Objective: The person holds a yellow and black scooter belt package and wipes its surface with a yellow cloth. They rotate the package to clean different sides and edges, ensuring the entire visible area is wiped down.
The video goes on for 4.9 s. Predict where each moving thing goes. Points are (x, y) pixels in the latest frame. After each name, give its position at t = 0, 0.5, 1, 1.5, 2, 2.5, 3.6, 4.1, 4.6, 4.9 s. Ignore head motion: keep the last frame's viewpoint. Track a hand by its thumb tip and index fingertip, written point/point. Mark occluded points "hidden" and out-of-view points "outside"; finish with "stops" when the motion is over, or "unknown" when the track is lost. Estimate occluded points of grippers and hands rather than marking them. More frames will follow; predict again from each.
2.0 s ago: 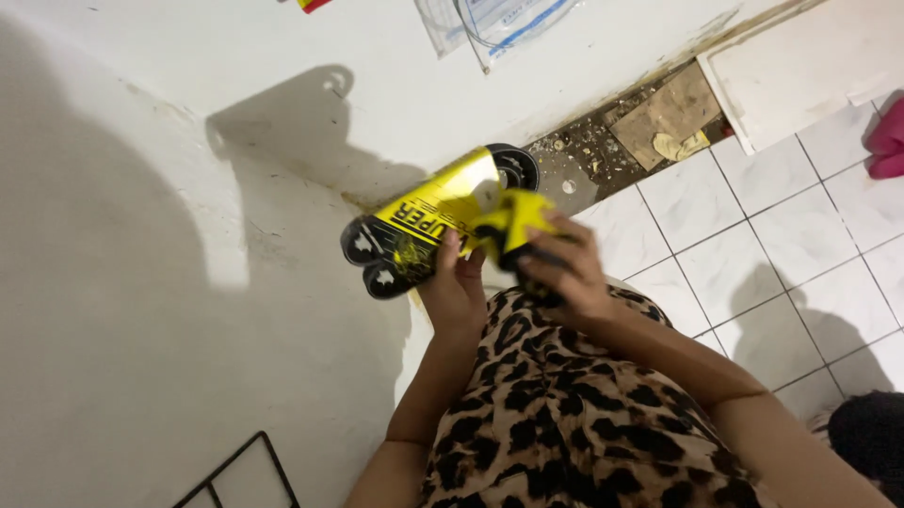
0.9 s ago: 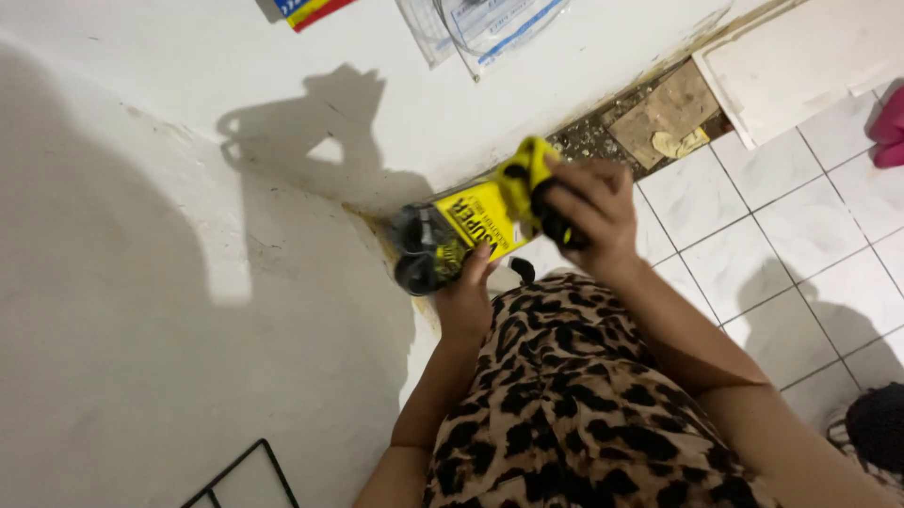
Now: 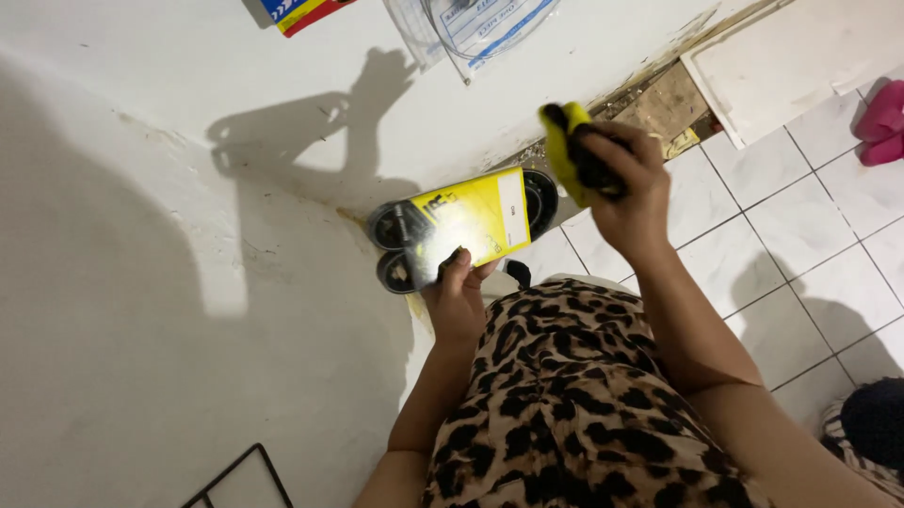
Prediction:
yellow and black scooter belt package: (463, 226) (479, 230) (466, 241) (496, 225) (506, 222) (516, 277) (504, 213) (514, 213) (504, 216) (491, 253)
yellow cloth with black trim: (576, 152) (593, 154) (499, 299) (510, 279) (498, 277) (533, 245) (508, 263) (516, 262) (490, 276) (539, 227)
left hand: (466, 240)/(472, 240) (482, 252)/(477, 247) (419, 266)/(423, 242) (443, 283)/(501, 238) (460, 259)/(510, 243) (494, 263)/(518, 255) (465, 263)/(500, 261) (512, 267)/(521, 263) (476, 250)/(472, 240) (442, 240)/(463, 226)
right hand: (582, 179)/(584, 144) (592, 181)/(596, 144) (516, 329)/(494, 299) (524, 323)/(521, 288) (505, 309)/(500, 301) (569, 316)/(535, 270) (568, 321)/(522, 284) (561, 325)/(525, 287) (537, 332)/(501, 306) (555, 265)/(534, 250)

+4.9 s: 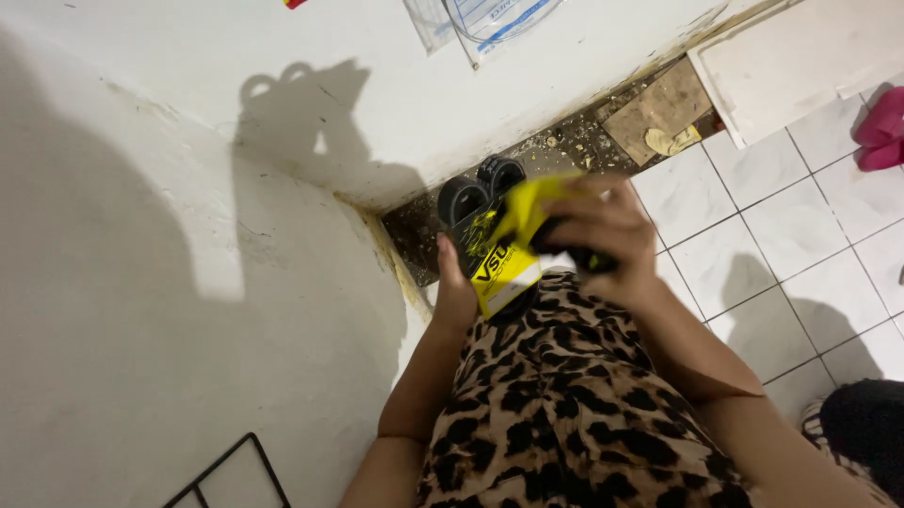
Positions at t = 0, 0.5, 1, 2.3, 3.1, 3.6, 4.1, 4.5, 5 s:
yellow and black scooter belt package: (490, 243) (474, 214) (441, 209) (434, 210) (414, 219) (416, 204) (441, 203) (409, 214) (436, 217)
yellow cloth with black trim: (541, 217) (489, 259) (466, 279) (473, 282) (499, 239) (503, 222) (492, 245) (520, 233) (500, 222)
left hand: (441, 229)/(463, 215) (425, 247)/(479, 227) (395, 236)/(442, 191) (385, 239)/(424, 207) (366, 245)/(403, 186) (379, 228)/(417, 173) (404, 199)/(415, 194) (360, 224)/(407, 186) (405, 257)/(424, 210)
right hand: (556, 256)/(536, 240) (530, 305)/(502, 277) (517, 326)/(484, 299) (534, 333)/(491, 299) (510, 258)/(499, 250) (517, 236)/(490, 226) (507, 256)/(476, 237) (524, 251)/(531, 235) (479, 290)/(510, 225)

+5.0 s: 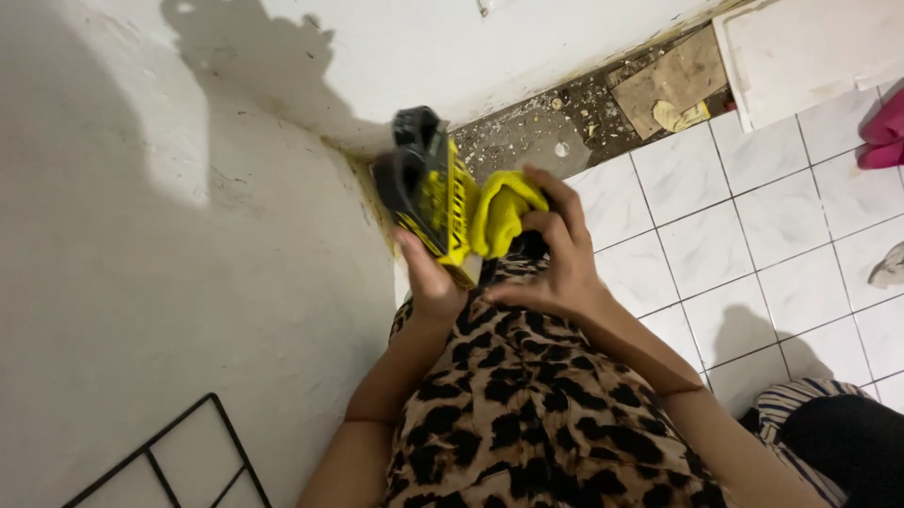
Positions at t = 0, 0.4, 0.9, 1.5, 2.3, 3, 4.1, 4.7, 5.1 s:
yellow and black scooter belt package: (435, 198) (436, 209) (423, 189) (406, 198) (391, 203) (380, 209) (420, 182) (414, 150) (403, 166)
yellow cloth with black trim: (507, 214) (537, 195) (475, 248) (475, 256) (476, 241) (490, 232) (491, 225) (438, 259) (434, 289)
left hand: (398, 237)/(423, 188) (385, 240)/(409, 178) (376, 222)/(411, 171) (358, 242)/(380, 190) (359, 255)/(360, 203) (336, 260)/(345, 200) (390, 208)/(424, 180) (383, 199)/(406, 169) (352, 213)/(400, 177)
right hand: (476, 283)/(516, 219) (532, 214)/(554, 198) (492, 291)/(498, 296) (489, 293)/(497, 303) (487, 268)/(498, 284) (501, 262)/(508, 274) (493, 263)/(493, 269) (468, 290)/(474, 297) (464, 310)/(460, 317)

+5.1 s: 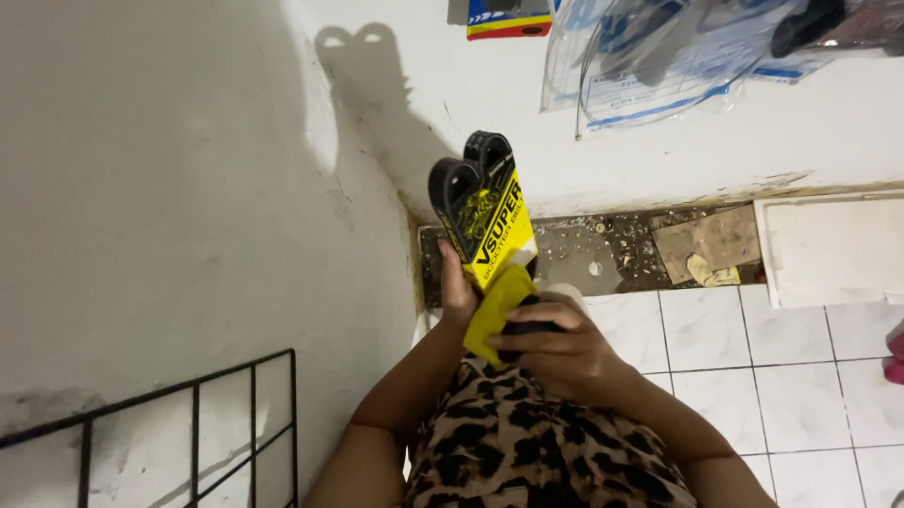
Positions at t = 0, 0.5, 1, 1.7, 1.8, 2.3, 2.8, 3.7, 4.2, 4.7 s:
yellow and black scooter belt package: (487, 223) (508, 218) (494, 231) (512, 234) (516, 234) (519, 254) (529, 264) (538, 280) stops
yellow cloth with black trim: (501, 315) (541, 268) (556, 237) (515, 301) (545, 260) (574, 229) (593, 225) (583, 232) (592, 235) (607, 227)
left hand: (432, 245)/(480, 231) (489, 260)/(503, 239) (462, 265)/(493, 245) (474, 272)/(521, 277) (477, 274)/(515, 267) (519, 302)/(483, 273) (485, 306)/(502, 289) (507, 296)/(529, 278) (525, 305)/(540, 271) (514, 298)/(541, 273)
right hand: (524, 339)/(514, 348) (536, 299)/(536, 316) (553, 265)/(548, 280) (518, 337)/(518, 348) (542, 300)/(538, 308) (559, 268)/(557, 274) (572, 265)/(570, 266) (565, 263)/(562, 274) (579, 269)/(580, 291) (590, 265)/(586, 285)

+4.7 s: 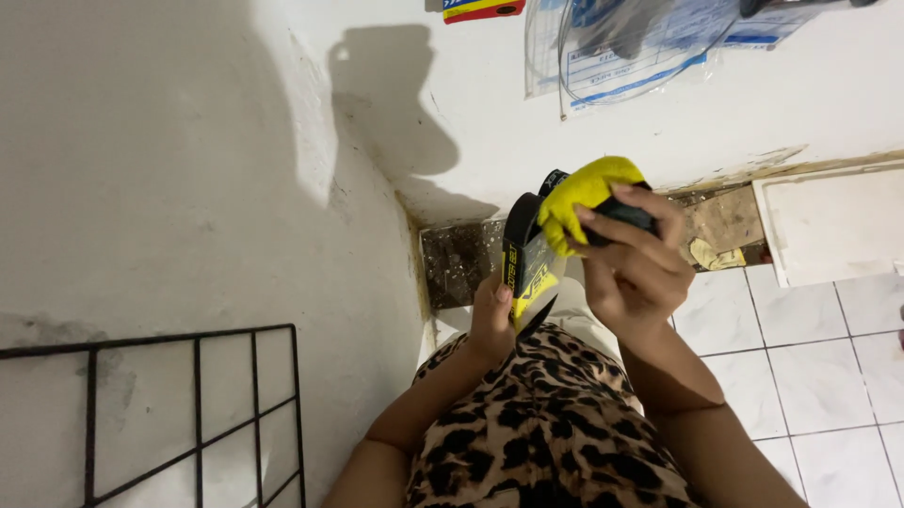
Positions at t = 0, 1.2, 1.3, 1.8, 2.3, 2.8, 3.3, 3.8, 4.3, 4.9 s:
yellow and black scooter belt package: (534, 265) (523, 232) (522, 224) (519, 228) (543, 275) (519, 255) (507, 236) (505, 236) (501, 234) (510, 228)
yellow cloth with black trim: (590, 205) (509, 293) (535, 266) (509, 294) (636, 166) (633, 178) (634, 183) (620, 191) (599, 204) (598, 219)
left hand: (508, 285)/(535, 260) (500, 283)/(535, 271) (496, 282)/(534, 268) (480, 290)/(514, 275) (531, 325)/(534, 276) (472, 281)/(510, 257) (464, 246)/(520, 222) (455, 253)/(520, 228) (470, 255)/(507, 223) (501, 250)/(484, 201)
right hand: (576, 243)/(575, 265) (517, 336)/(519, 349) (533, 318)/(536, 322) (514, 337)/(512, 337) (617, 180)/(607, 195) (622, 195)/(620, 203) (624, 202)/(625, 206) (607, 208)/(614, 213) (584, 225)/(593, 224) (585, 247)/(597, 245)

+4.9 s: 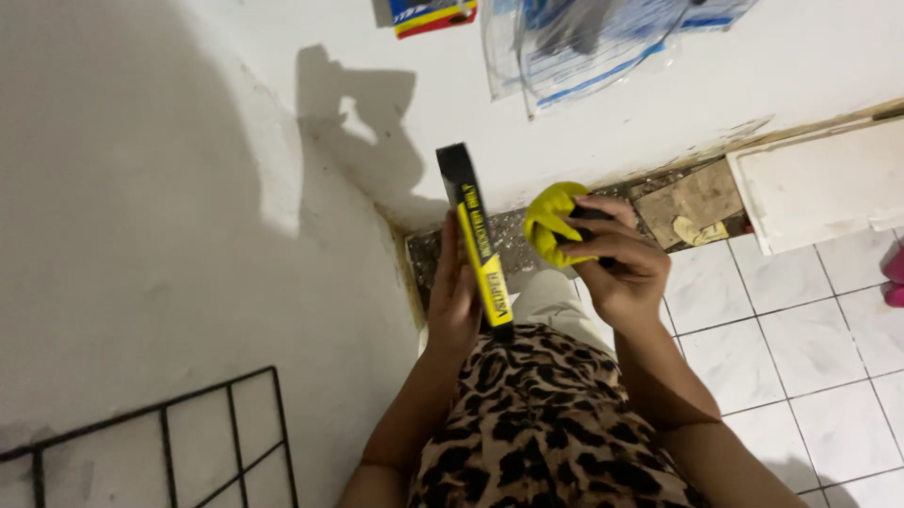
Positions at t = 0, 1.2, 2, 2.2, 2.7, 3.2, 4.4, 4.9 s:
yellow and black scooter belt package: (476, 240) (471, 228) (474, 255) (467, 248) (503, 248) (512, 244) (530, 224) (523, 212)
yellow cloth with black trim: (561, 223) (503, 288) (523, 208) (533, 199) (570, 191) (590, 201) (639, 193) (660, 141)
left hand: (470, 264)/(447, 215) (461, 258)/(441, 218) (475, 274)/(440, 224) (475, 270)/(435, 213) (495, 261)/(470, 196) (499, 257)/(474, 201) (521, 241)/(496, 217) (517, 240)/(486, 213)
right hand: (552, 253)/(563, 249) (507, 314)/(504, 323) (540, 212)/(527, 218) (551, 201)/(537, 204) (599, 207)/(585, 190) (614, 221)/(598, 205) (649, 205)/(617, 177) (654, 181)/(650, 123)

